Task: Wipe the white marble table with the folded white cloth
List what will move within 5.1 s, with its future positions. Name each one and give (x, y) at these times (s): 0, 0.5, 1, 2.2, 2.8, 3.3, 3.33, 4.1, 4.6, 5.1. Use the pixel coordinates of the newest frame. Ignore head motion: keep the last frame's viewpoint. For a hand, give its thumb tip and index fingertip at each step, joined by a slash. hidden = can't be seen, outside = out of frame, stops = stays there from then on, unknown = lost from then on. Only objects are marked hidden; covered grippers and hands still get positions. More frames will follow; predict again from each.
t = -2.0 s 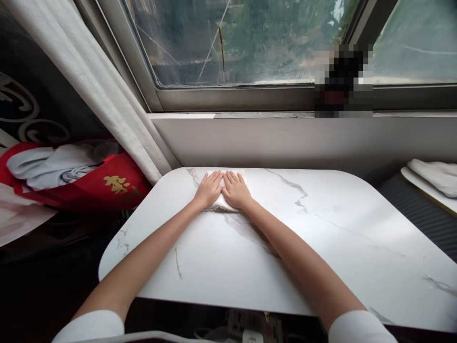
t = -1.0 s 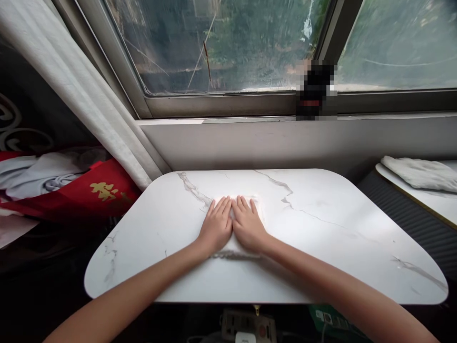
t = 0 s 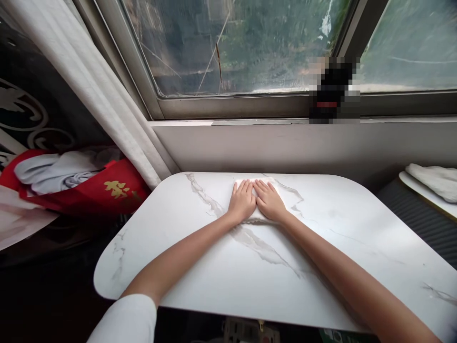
folded white cloth: (256, 202) (284, 291) (283, 212) (323, 265) (326, 230) (314, 186) (314, 186) (417, 309) (384, 237) (342, 188)
left hand: (251, 193)/(252, 183) (280, 284)/(286, 248) (281, 202)/(281, 190) (329, 256)/(322, 230) (332, 218)/(320, 202) (317, 175)/(311, 169) (318, 176)/(311, 170) outside/(410, 261) (404, 227)/(377, 208) (351, 177)/(338, 171)
right hand: (257, 196)/(252, 183) (282, 290)/(280, 256) (285, 202)/(281, 189) (326, 258)/(323, 229) (325, 220)/(318, 201) (315, 178)/(312, 171) (316, 179)/(313, 171) (421, 308)/(413, 269) (383, 228)/(375, 207) (341, 180)/(337, 172)

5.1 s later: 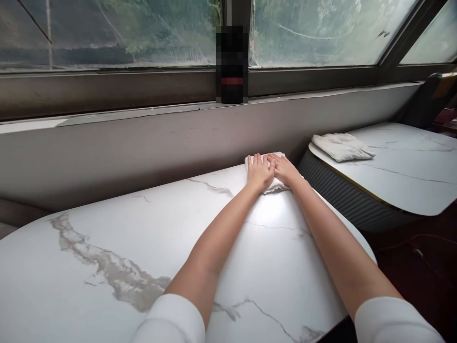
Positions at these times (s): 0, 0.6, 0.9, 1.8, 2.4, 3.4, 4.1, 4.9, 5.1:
folded white cloth: (271, 172) (284, 200) (297, 282) (237, 200) (228, 185) outside (177, 197) outside outside
left hand: (275, 161)/(265, 156) (291, 192)/(277, 178) (310, 278)/(290, 235) (232, 189)/(232, 177) (223, 177)/(221, 167) (168, 323)/(174, 275) (168, 185)/(172, 176) outside/(108, 333) outside/(87, 332)
right hand: (269, 164)/(265, 157) (281, 194)/(279, 178) (293, 269)/(292, 237) (237, 191)/(234, 177) (227, 180)/(225, 168) (176, 338)/(162, 285) (174, 189)/(173, 176) outside outside/(83, 338)

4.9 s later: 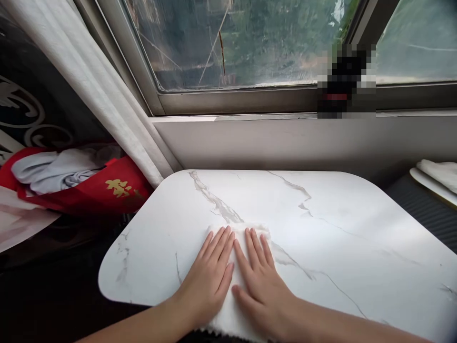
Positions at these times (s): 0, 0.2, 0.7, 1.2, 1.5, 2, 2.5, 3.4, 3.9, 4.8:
folded white cloth: (234, 278) (224, 273) (218, 183) (206, 186) (186, 225) (138, 268) (179, 191) (156, 234) (147, 272) (208, 182)
left hand: (230, 265)/(239, 235) (220, 258)/(226, 230) (215, 174)/(218, 169) (204, 178)/(209, 171) (184, 214)/(192, 199) (131, 253)/(146, 229) (178, 183)/(183, 175) (153, 223)/(162, 206) (145, 257)/(155, 232) (205, 174)/(209, 168)
right hand: (232, 285)/(231, 241) (221, 272)/(222, 233) (218, 177)/(220, 167) (206, 179)/(210, 170) (185, 219)/(190, 199) (120, 273)/(138, 234) (179, 184)/(183, 174) (152, 226)/(161, 206) (135, 269)/(152, 233) (208, 175)/(211, 166)

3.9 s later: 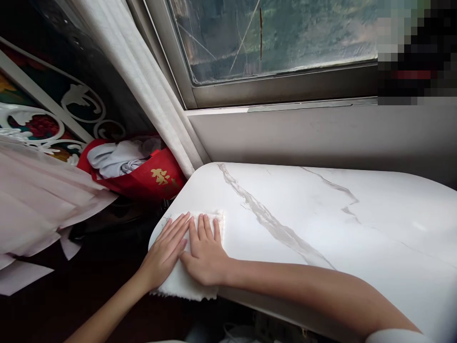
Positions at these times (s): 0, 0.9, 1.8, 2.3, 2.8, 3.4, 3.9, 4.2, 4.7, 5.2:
folded white cloth: (188, 254) (237, 175) (248, 281) (264, 188) (276, 175) (302, 254) (310, 241) (310, 193) (318, 181) (356, 248)
left hand: (184, 240)/(193, 219) (234, 167)/(238, 161) unknown
right hand: (179, 251)/(190, 220) (238, 168)/(240, 159) (247, 281)/(248, 237) (266, 178)/(266, 168) (276, 166)/(276, 160) (302, 249)/(300, 219) (312, 230)/(306, 207) (312, 185)/(308, 172) (324, 174)/(320, 163) (361, 242)/(359, 212)

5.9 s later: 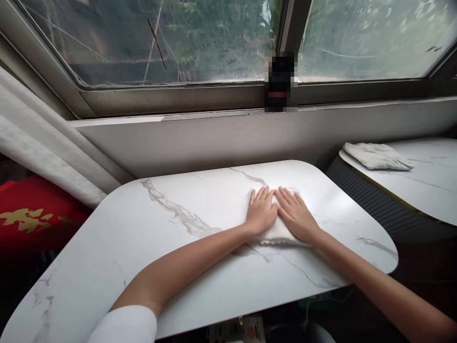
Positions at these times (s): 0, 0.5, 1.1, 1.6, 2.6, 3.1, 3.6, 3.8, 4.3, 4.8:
folded white cloth: (278, 216) (271, 175) (290, 204) (340, 248) (323, 185) (359, 246) (322, 204) (298, 181) (286, 171) (291, 198)
left hand: (274, 201)/(274, 190) (269, 166)/(270, 161) (290, 194)/(283, 183) (345, 236)/(328, 213) (331, 175)/(315, 168) (386, 248)/(353, 215) (328, 193)/(315, 182) (303, 170)/(294, 164) (290, 161)/(281, 157) (290, 189)/(286, 178)
right hand: (277, 205)/(274, 191) (273, 169)/(271, 161) (291, 199)/(284, 183) (340, 240)/(328, 215) (321, 180)/(316, 170) (360, 243)/(357, 216) (319, 197)/(314, 184) (298, 174)/(293, 165) (286, 165)/(283, 158) (293, 192)/(287, 181)

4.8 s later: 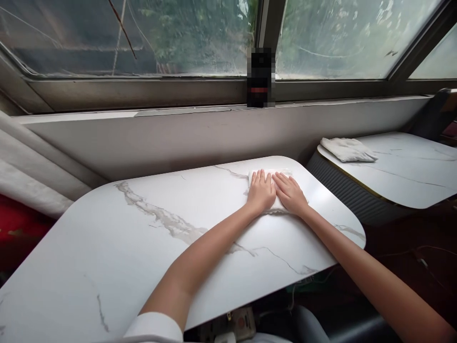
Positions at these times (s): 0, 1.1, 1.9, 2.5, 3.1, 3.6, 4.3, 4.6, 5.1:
folded white cloth: (274, 192) (242, 193) (233, 178) (226, 269) (200, 200) (197, 178) (186, 237) (157, 310) (160, 219)
left hand: (273, 184)/(269, 173) (238, 180)/(237, 172) (229, 171)/(227, 163) (223, 254)/(227, 228) (194, 188)/(194, 178) (191, 168)/(194, 162) (183, 222)/(190, 204) (155, 284)/(162, 248) (154, 207)/(160, 193)
right hand: (276, 187)/(270, 176) (242, 185)/(242, 173) (235, 175)/(232, 164) (229, 265)/(222, 232) (197, 193)/(195, 180) (193, 170)/(193, 163) (185, 229)/(182, 207) (158, 302)/(146, 259) (157, 209)/(160, 192)

